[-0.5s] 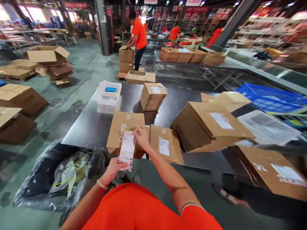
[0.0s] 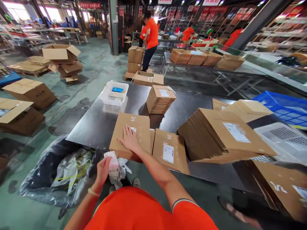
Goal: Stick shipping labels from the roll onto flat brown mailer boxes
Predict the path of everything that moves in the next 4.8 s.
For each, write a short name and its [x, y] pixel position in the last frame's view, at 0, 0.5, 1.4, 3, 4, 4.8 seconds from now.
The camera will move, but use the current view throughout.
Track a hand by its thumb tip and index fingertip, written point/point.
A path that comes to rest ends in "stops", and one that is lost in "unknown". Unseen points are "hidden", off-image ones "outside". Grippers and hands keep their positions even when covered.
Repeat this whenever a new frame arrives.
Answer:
strip of shipping labels: [112, 161] [115, 163] [120, 168] [129, 167] [122, 170] [114, 167]
flat brown mailer box: [131, 133] [161, 140] [166, 152] hidden hidden hidden
flat brown mailer box: hidden [130, 135] [130, 135] [156, 139] [170, 150] [170, 150]
white shipping label: [130, 132] [161, 142] [165, 154] hidden hidden hidden
right hand: [124, 135]/[128, 125] [179, 148]/[177, 146] [122, 160]/[124, 158] [176, 144]/[173, 143] [123, 163]/[124, 162] [125, 135]/[128, 126]

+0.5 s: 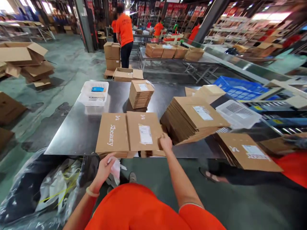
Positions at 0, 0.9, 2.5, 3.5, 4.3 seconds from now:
strip of shipping labels: [102, 166] [108, 169] [117, 166] [110, 170] [102, 170]
flat brown mailer box: [145, 132] [149, 143] hidden hidden hidden
flat brown mailer box: [113, 133] [113, 133] [141, 132] [154, 140] [154, 140]
white shipping label: [145, 134] [148, 144] hidden hidden hidden
right hand: [161, 136]/[159, 134] [109, 161]/[111, 158] [158, 133]/[156, 132] [111, 163]/[112, 162] [110, 135]/[112, 125]

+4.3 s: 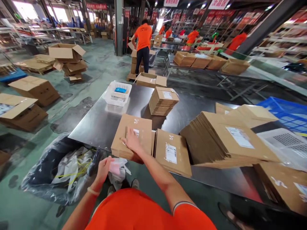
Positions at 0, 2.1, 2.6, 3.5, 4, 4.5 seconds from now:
strip of shipping labels: [115, 167] [127, 167] [127, 166] [126, 163] [118, 165] [122, 169]
white shipping label: hidden [132, 143] [173, 155] stops
left hand: [114, 154]/[114, 157] [132, 168]/[131, 165] unknown
right hand: [127, 136]/[130, 126] [138, 134]/[138, 136] [127, 137]/[132, 128] [140, 163]/[139, 157] [120, 165]/[123, 160] [124, 167]/[125, 166]

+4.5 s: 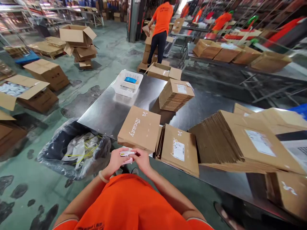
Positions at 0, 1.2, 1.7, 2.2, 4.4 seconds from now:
strip of shipping labels: [127, 157] [123, 147] [125, 152] [126, 158] [123, 149]
flat brown mailer box: [140, 128] [142, 127] [183, 148] [188, 152] [188, 152]
left hand: [131, 159]/[129, 151] [123, 137]/[124, 131] unknown
right hand: [129, 155]/[130, 154] [155, 135]/[159, 133] [191, 152]/[194, 150] [127, 156]/[129, 152] [156, 133]/[162, 130]

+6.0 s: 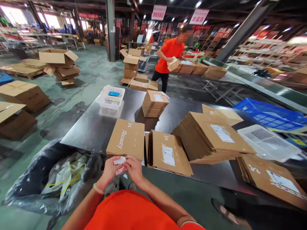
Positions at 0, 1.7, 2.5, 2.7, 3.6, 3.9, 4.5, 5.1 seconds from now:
strip of shipping labels: [120, 165] [125, 172] [119, 169] [121, 166] [113, 164] [117, 162] [120, 168] [116, 170]
flat brown mailer box: hidden [127, 139] [127, 139] [127, 139] [127, 139] [127, 138] [167, 145] [171, 151]
right hand: [125, 163]/[124, 167] [133, 168]/[133, 164] [118, 165]/[120, 164] [125, 160]/[124, 162] [124, 139]/[129, 131] [143, 143]/[147, 141] [185, 153]/[185, 149] [119, 164]/[120, 162]

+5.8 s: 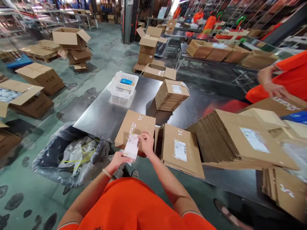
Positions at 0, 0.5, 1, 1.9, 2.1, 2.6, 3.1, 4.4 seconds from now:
strip of shipping labels: [129, 157] [118, 159] [131, 161] [121, 159] [123, 161] [126, 161] [121, 152] [117, 160]
flat brown mailer box: [136, 131] [136, 131] [159, 135] [182, 148] [182, 148] [182, 148] [182, 148] hidden
flat brown mailer box: hidden hidden [135, 132] [135, 132] [135, 132] [135, 132] [137, 132] [180, 151]
white shipping label: [132, 144] [136, 130] [159, 138] [180, 148] [180, 148] [180, 148] [180, 148] hidden
white shipping label: hidden hidden hidden hidden hidden [133, 139] [136, 133] [179, 153]
left hand: [133, 159]/[131, 156] [118, 149]/[117, 152] [132, 153]/[132, 153] [125, 159]/[122, 152] [128, 160]/[126, 154] [132, 158]/[131, 157] [119, 145]/[119, 141] [114, 154]/[113, 148]
right hand: [138, 136]/[138, 138] [129, 132]/[133, 123] [184, 145]/[181, 145] [124, 155]/[125, 153] [126, 158]/[127, 159] [141, 127]/[141, 128] [140, 131]/[147, 125] [120, 157]/[122, 154]

